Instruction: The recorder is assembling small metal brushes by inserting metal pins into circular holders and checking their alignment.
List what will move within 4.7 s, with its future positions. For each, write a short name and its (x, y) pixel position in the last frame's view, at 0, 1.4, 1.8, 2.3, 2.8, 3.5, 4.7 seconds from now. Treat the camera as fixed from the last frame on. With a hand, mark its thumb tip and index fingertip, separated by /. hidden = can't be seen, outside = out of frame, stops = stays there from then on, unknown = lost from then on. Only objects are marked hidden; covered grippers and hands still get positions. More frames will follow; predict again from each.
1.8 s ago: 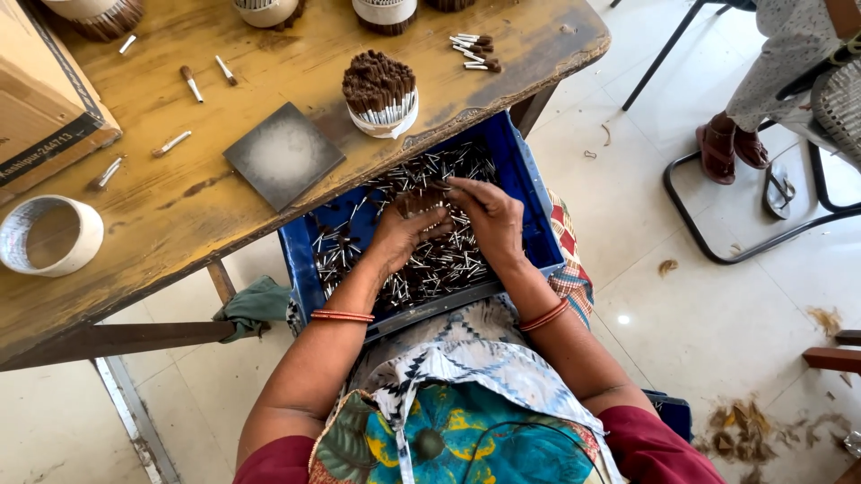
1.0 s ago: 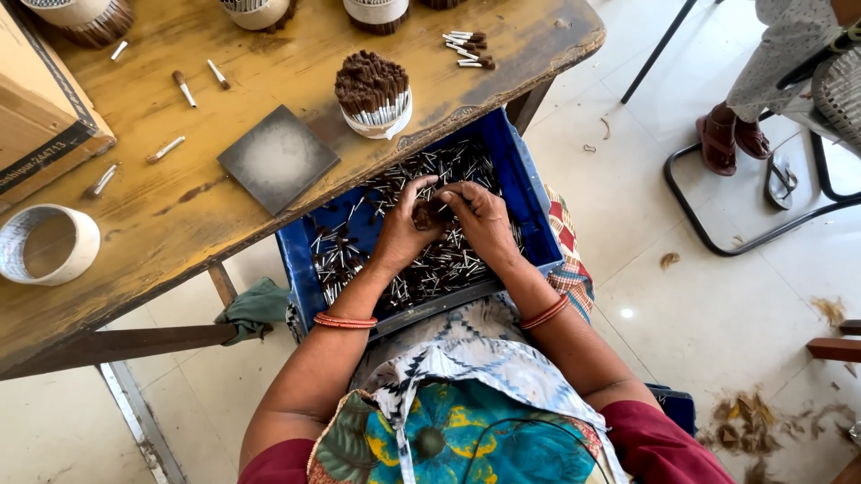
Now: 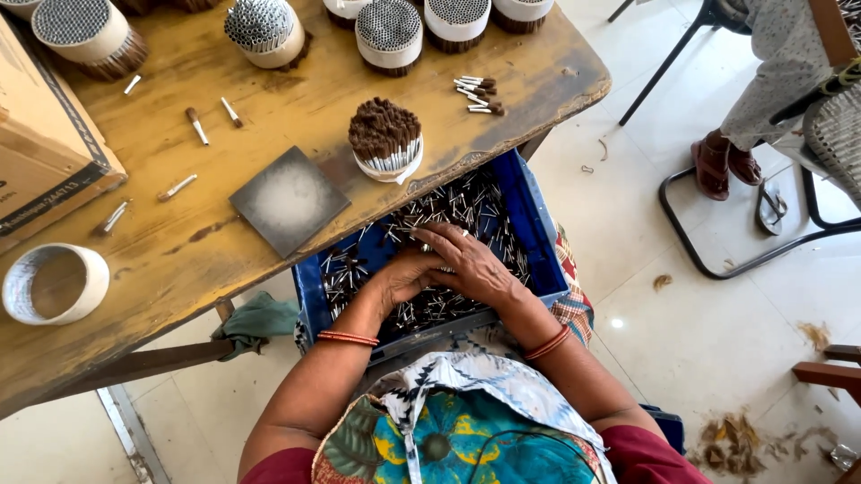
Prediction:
bunch of brown brush heads with metal ferrules: (422, 253) (336, 151) (309, 153) (288, 153) (316, 165) (316, 165) (284, 155)
left hand: (447, 258)/(451, 236) (352, 144)/(348, 129) (334, 142)/(337, 129) (319, 142)/(319, 139) (353, 171)/(335, 135) (340, 150)/(346, 143) (310, 143)/(315, 141)
right hand: (425, 280)/(415, 229) (384, 151)/(375, 139) (382, 158)/(365, 129) (383, 147)/(372, 121) (344, 167)/(316, 91) (379, 130)/(375, 112) (359, 196)/(331, 105)

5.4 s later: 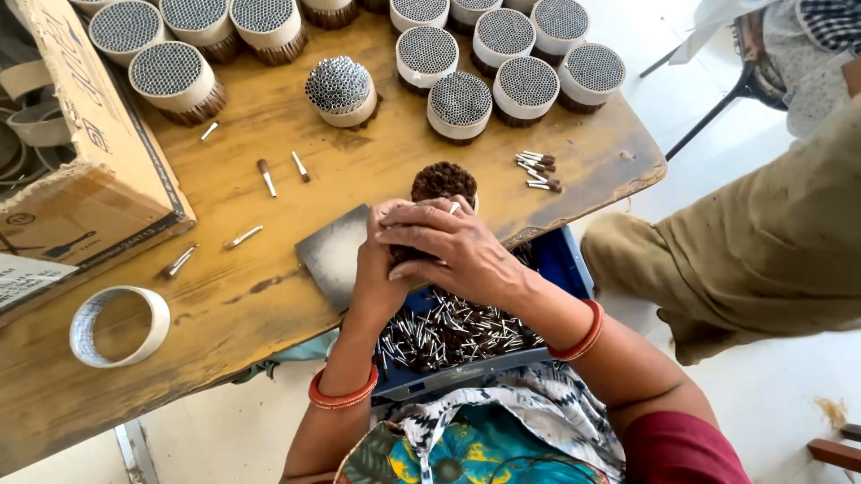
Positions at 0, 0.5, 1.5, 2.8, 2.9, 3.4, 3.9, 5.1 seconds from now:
bunch of brown brush heads with metal ferrules: (404, 247) (442, 237) hidden hidden hidden hidden hidden hidden
white ring holder filled with brown bristles: (445, 191) (445, 191) (452, 199) (482, 213) (482, 213) (482, 213) (482, 213) (465, 211)
small cluster of brush heads: (538, 171) (538, 171) (538, 171) (543, 170) (540, 171) (523, 219) (491, 267) (484, 226)
left hand: (429, 247)/(408, 209) (465, 264)/(415, 198) (473, 241)/(418, 162) (447, 242)/(391, 173) (431, 241)/(396, 201) (474, 277)/(467, 263) (483, 276)/(475, 265) (499, 249)/(438, 157)
right hand: (400, 278)/(384, 234) (450, 236)/(443, 225) (469, 230)/(455, 224) (546, 192)/(543, 141) (543, 186)/(541, 145) (536, 221)/(537, 213) (492, 281)/(489, 259) (496, 239)/(477, 229)

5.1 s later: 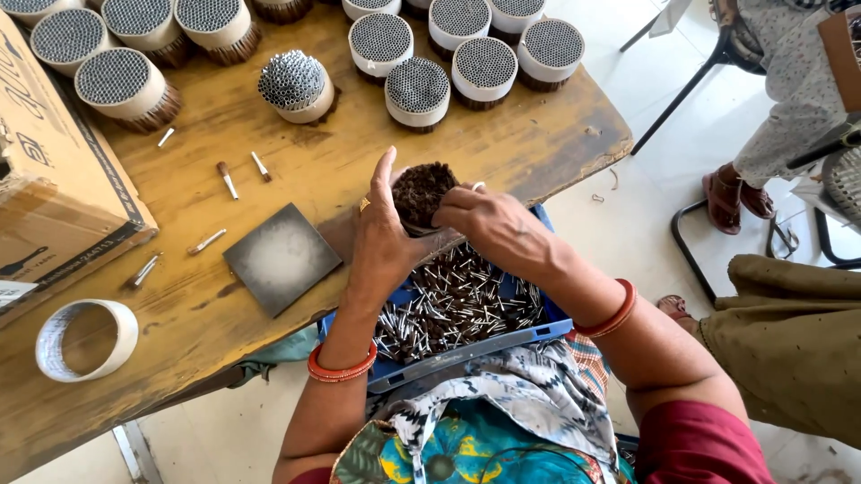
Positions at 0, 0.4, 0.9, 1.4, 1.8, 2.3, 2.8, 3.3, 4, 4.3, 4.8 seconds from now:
left hand: (460, 234)/(386, 146) (450, 231)/(381, 152) (452, 330)/(452, 309) (407, 351)/(414, 344) (424, 272)/(402, 235) (455, 302)/(437, 239) (428, 270)/(430, 256) (457, 249)/(447, 243) (450, 252)/(460, 255) (471, 291)/(474, 260) (450, 264)/(456, 261)
right hand: (456, 224)/(435, 216) (417, 261)/(403, 174) (494, 268)/(490, 271) (488, 337)/(477, 325) (504, 275)/(501, 239) (453, 249)/(455, 224) (458, 285)/(444, 257) (450, 291)/(452, 251) (455, 284)/(451, 277) (466, 278)/(464, 259) (451, 279)/(450, 267)

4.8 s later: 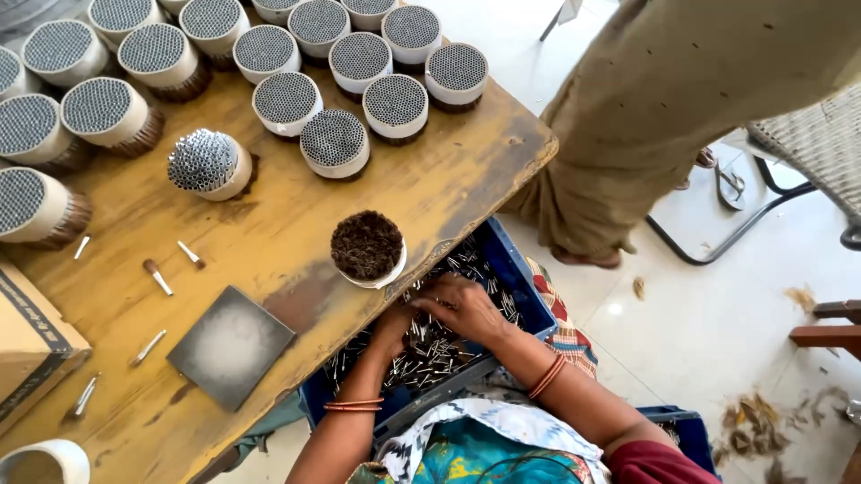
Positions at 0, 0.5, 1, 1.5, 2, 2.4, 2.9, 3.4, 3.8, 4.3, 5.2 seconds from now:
left hand: (420, 292)/(427, 286) (439, 301)/(437, 288) (442, 317)/(443, 298) (426, 296)/(429, 295) (432, 301)/(437, 297) (440, 310)/(436, 288) (440, 321)/(442, 300) (427, 304)/(422, 284) (433, 309)/(431, 292) (440, 303)/(438, 290) (439, 309)/(439, 294)
right hand: (419, 315)/(416, 302) (448, 282)/(439, 271) (433, 314)/(422, 305) (426, 316)/(425, 306) (446, 300)/(433, 287) (437, 294)/(434, 272) (434, 317)/(422, 311) (427, 308)/(423, 297) (433, 311)/(422, 305) (448, 291)/(447, 269) (444, 317)/(425, 301)

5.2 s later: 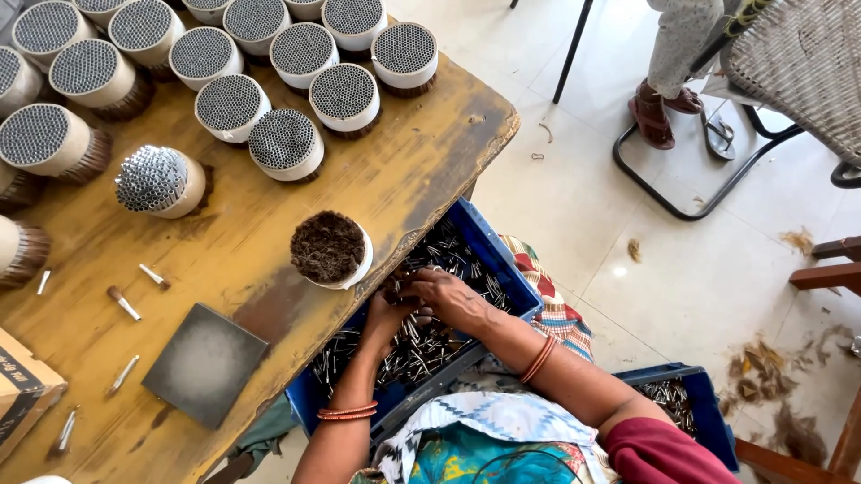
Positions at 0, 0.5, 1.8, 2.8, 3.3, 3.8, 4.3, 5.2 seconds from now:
handful of brush heads with metal ferrules: (398, 290) (408, 298) (401, 294) (408, 296) (384, 304) (397, 285) (386, 294) (393, 323)
left hand: (419, 300)/(418, 284) (399, 280)/(399, 276) (420, 307)/(421, 290) (412, 284)/(414, 279) (381, 269)/(396, 270) (426, 291)/(410, 266) (400, 279)/(406, 274) (420, 313)/(421, 293)
right hand: (422, 308)/(401, 294) (429, 282)/(419, 269) (414, 306)/(404, 300) (420, 277)/(408, 268) (400, 318)/(380, 316) (401, 277)/(394, 256) (398, 309)/(391, 296) (400, 371)/(374, 313)

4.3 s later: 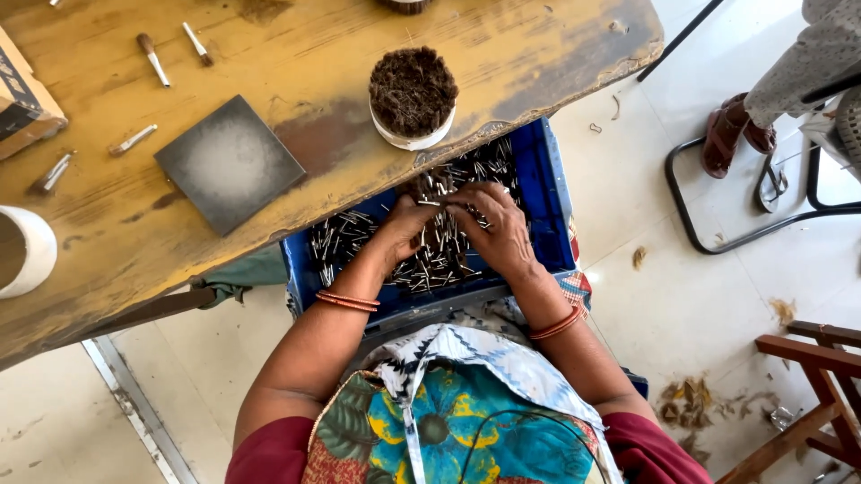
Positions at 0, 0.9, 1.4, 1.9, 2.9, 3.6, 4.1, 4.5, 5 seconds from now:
handful of brush heads with metal ferrules: (433, 202) (434, 231) (437, 218) (436, 232) (432, 230) (440, 217) (445, 232) (448, 222) (445, 232)
left hand: (448, 195)/(451, 194) (458, 235)/(464, 216) (454, 227)/(458, 214) (448, 206)/(456, 204) (436, 187)/(444, 189) (456, 205)/(456, 204) (456, 212)/(460, 207) (468, 231)/(471, 215) (460, 217)/(462, 208)
right hand: (449, 218)/(449, 202) (428, 278)/(432, 209) (462, 239)/(448, 227) (473, 234)/(464, 221) (459, 243)/(445, 228) (456, 243)/(458, 228) (482, 226)/(476, 212) (448, 257)/(457, 196) (483, 226)/(475, 215)

